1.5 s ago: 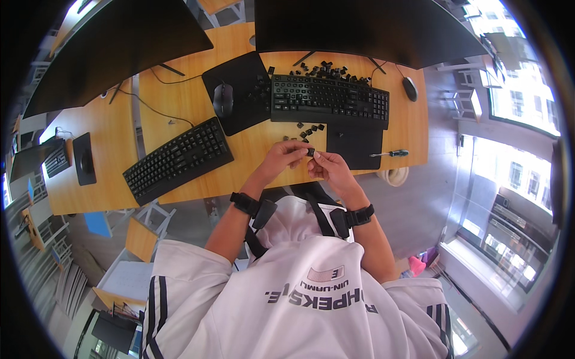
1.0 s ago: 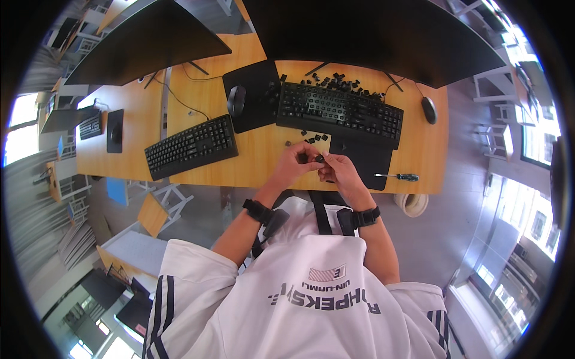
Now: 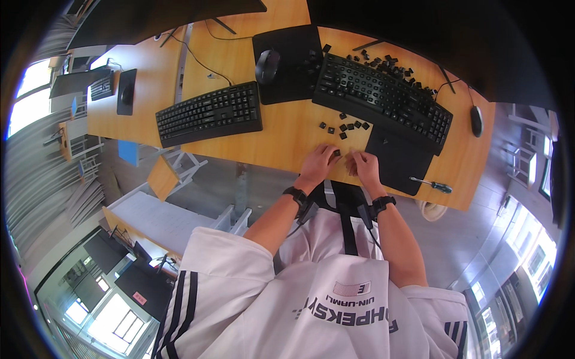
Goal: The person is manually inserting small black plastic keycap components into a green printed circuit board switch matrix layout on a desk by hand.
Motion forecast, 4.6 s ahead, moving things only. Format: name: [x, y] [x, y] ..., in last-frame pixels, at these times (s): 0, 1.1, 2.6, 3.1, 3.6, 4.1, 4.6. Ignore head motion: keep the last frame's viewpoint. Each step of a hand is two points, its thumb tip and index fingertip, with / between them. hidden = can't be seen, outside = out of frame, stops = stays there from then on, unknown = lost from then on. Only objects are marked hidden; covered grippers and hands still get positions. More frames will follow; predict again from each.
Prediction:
black keycap: [343, 136] [343, 136] [344, 146] [343, 137] [353, 144] [346, 158] [353, 151]
left hand: [339, 156]/[336, 147] [335, 157]/[332, 146] [339, 159]/[333, 146] [335, 157]/[332, 143] [334, 151]/[329, 140] [345, 161]/[345, 155] [351, 150]/[352, 146]
right hand: [352, 149]/[348, 158] [351, 144]/[353, 141] [348, 143]/[346, 144] [343, 144]/[346, 136] [352, 150]/[357, 141] [345, 165]/[350, 154] [357, 155]/[359, 146]

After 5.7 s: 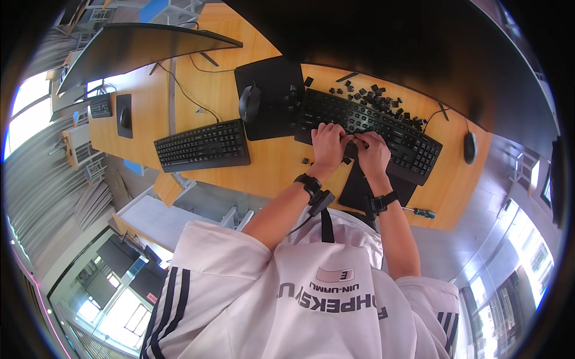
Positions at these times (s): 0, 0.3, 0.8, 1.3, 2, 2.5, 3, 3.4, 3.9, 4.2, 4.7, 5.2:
black keycap: [347, 160] [347, 160] [347, 160] [347, 160] [347, 160] [345, 233] [326, 266] [323, 251] [336, 243] [318, 212] [292, 181] [304, 172]
left hand: [350, 134]/[343, 136] [350, 134]/[342, 135] [348, 133]/[341, 133] [299, 162]/[299, 159] [296, 175]/[294, 168] [324, 226]/[330, 210] [334, 261]/[338, 249] [332, 244]/[325, 232] [336, 237]/[337, 226] [316, 210]/[313, 199] [296, 180]/[292, 173] [308, 173]/[307, 163]
right hand: [358, 138]/[358, 137] [357, 136]/[358, 135] [360, 134]/[360, 134] [371, 157]/[372, 154] [351, 162]/[354, 154] [358, 221]/[346, 212] [346, 239]/[334, 242] [336, 227]/[325, 232] [346, 225]/[338, 230] [373, 181]/[372, 178] [362, 170]/[365, 165] [373, 183]/[379, 170]

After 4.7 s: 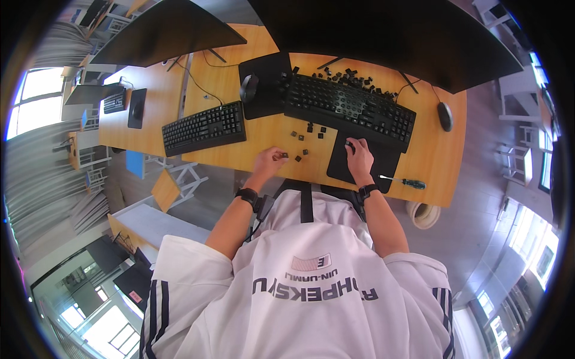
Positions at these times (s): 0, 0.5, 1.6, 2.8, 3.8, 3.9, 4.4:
black keycap: [284, 155] [299, 149] [298, 132] hidden hidden hidden hidden
left hand: [289, 158]/[285, 153] [299, 153]/[298, 144] [303, 131]/[300, 130] [297, 129]/[298, 131] [295, 134]/[295, 134] stops
right hand: [349, 146]/[351, 141] [361, 159]/[365, 145] [352, 183]/[354, 180] [327, 156]/[329, 155] [325, 148]/[333, 147] [327, 144]/[336, 145] [329, 149]/[333, 147]

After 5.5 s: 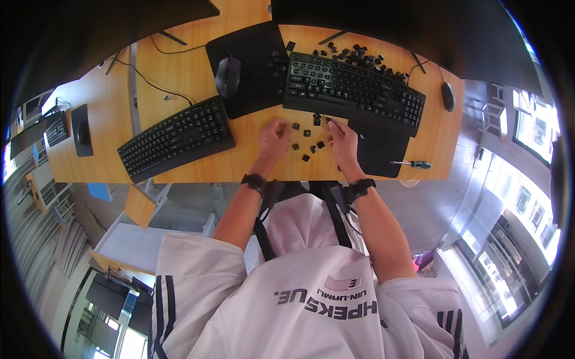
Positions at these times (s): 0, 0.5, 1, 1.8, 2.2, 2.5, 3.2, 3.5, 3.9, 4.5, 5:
black keycap: [316, 122] [316, 122] [314, 121] [310, 120] [298, 120] stops
black keycap: hidden hidden hidden hidden hidden [306, 117] [330, 128] [322, 125] [308, 116] [316, 122] [316, 122]
black keycap: [305, 158] [305, 158] [305, 158] [305, 158] [305, 158] [305, 158] [305, 158] [305, 158] [306, 167] [307, 181] [313, 167]
left hand: [290, 126]/[289, 126] [308, 120]/[308, 116] [315, 127]/[318, 122] [295, 149]/[290, 137] [296, 147]/[289, 136] [299, 153]/[292, 143] [298, 158]/[294, 146] [302, 164]/[302, 150] [297, 149]/[293, 147] [295, 170]/[304, 175] [311, 158]/[316, 162]
right hand: [331, 123]/[331, 125] [336, 130]/[332, 137] [341, 136]/[340, 134] [311, 125]/[314, 116] [316, 126]/[317, 121] [309, 119]/[308, 113] [339, 126]/[331, 130] [329, 121]/[322, 123] [308, 116]/[308, 111] [321, 154]/[317, 143] [320, 164]/[318, 154]

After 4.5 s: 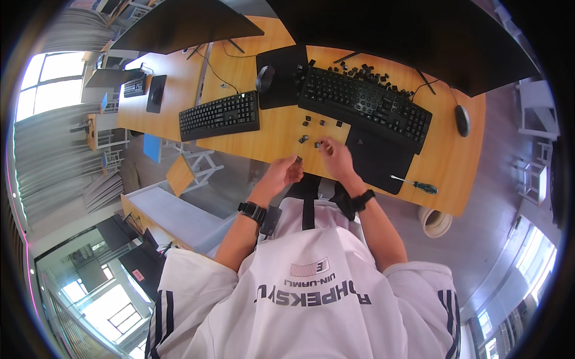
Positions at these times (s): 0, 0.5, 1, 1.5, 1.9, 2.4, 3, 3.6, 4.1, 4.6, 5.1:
black keycap: [298, 161] [314, 160] [298, 145] hidden hidden hidden hidden hidden hidden hidden hidden
left hand: [293, 152]/[301, 160] [315, 153]/[321, 160] [299, 138]/[302, 148] [306, 132]/[305, 134] [310, 133]/[307, 134] [289, 107]/[287, 107] [289, 89]/[286, 80] [286, 99]/[283, 91] [294, 92]/[290, 83] [287, 87]/[286, 93] [286, 86]/[283, 84]
right hand: [322, 149]/[321, 140] [323, 160]/[323, 153] [339, 140]/[339, 140] [342, 145]/[340, 147] [337, 138]/[338, 136] [333, 142]/[334, 138] [332, 144]/[333, 141] stops

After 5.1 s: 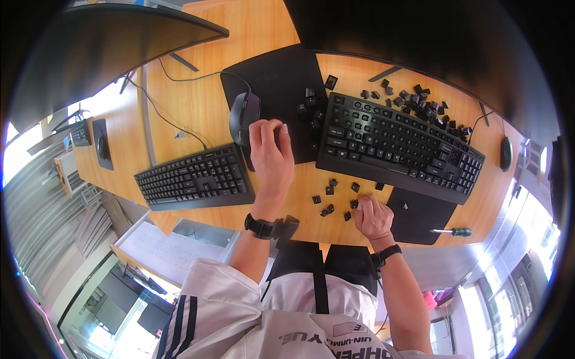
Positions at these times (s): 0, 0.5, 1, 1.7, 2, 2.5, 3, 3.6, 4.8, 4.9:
black keycap: [279, 129] [281, 123] [287, 122] [282, 118] [282, 118] [282, 118] [282, 118] [282, 118] hidden hidden
black keycap: hidden hidden hidden [301, 136] [291, 139] [289, 139] [287, 138] [316, 181] [349, 141] [350, 140]
left hand: [284, 125]/[280, 123] [284, 124]/[282, 116] [281, 126]/[279, 115] [305, 138]/[300, 133] [298, 136]/[294, 134] [298, 139]/[297, 135] [281, 137]/[288, 134] [309, 185]/[315, 169] [347, 145]/[340, 135] [350, 142]/[340, 134]
right hand: [362, 204]/[363, 200] [361, 204]/[362, 201] [357, 203]/[359, 200] [358, 205]/[360, 201] [358, 204]/[360, 200] [360, 203]/[361, 200] [360, 203]/[362, 200] [366, 204]/[366, 202] [363, 140]/[368, 135] [363, 140]/[367, 136]

